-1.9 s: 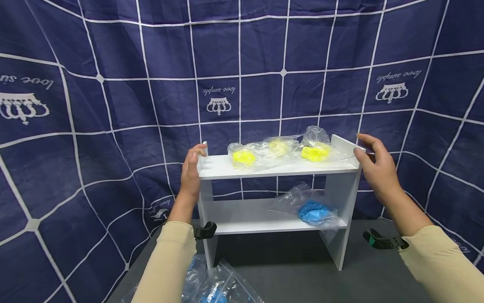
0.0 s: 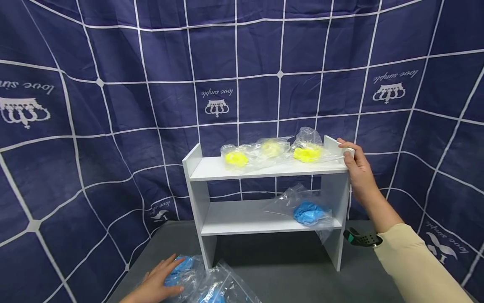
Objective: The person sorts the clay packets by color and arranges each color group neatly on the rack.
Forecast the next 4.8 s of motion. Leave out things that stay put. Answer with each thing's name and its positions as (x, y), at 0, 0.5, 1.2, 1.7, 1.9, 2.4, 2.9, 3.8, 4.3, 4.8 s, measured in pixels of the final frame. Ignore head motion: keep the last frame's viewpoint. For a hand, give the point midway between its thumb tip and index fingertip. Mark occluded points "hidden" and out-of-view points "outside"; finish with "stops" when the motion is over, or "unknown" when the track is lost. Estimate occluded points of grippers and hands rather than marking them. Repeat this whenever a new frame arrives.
blue clay in clear bag: (184, 266) (181, 266) (180, 269) (178, 267) (181, 266) (207, 261) (227, 222) (236, 212) stops
left hand: (180, 276) (168, 284) (160, 281) (162, 274) (165, 273) (189, 265) (210, 228) (234, 211) (224, 215) (190, 258)

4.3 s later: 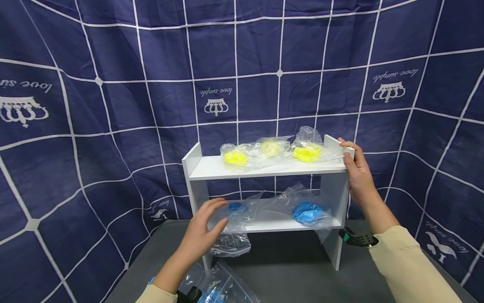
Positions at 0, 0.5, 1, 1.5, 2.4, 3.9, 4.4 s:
blue clay in clear bag: (153, 282) (153, 282) (153, 282) (161, 285) (161, 279) (234, 210) (233, 208)
left hand: (224, 214) (190, 257) (167, 286) (157, 292) (152, 282) (224, 211) (225, 210)

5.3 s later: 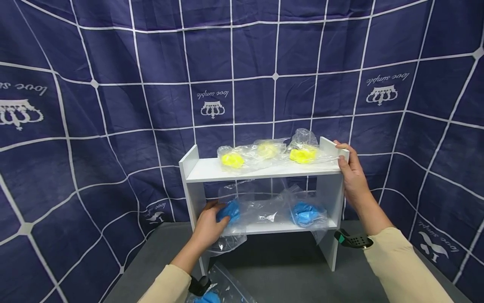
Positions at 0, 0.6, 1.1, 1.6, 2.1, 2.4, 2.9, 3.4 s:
blue clay in clear bag: (209, 297) (209, 297) (209, 297) (211, 298) (210, 299) (219, 300) (242, 294) (246, 223)
left hand: (223, 213) (215, 253) outside outside outside outside (242, 302) (247, 229)

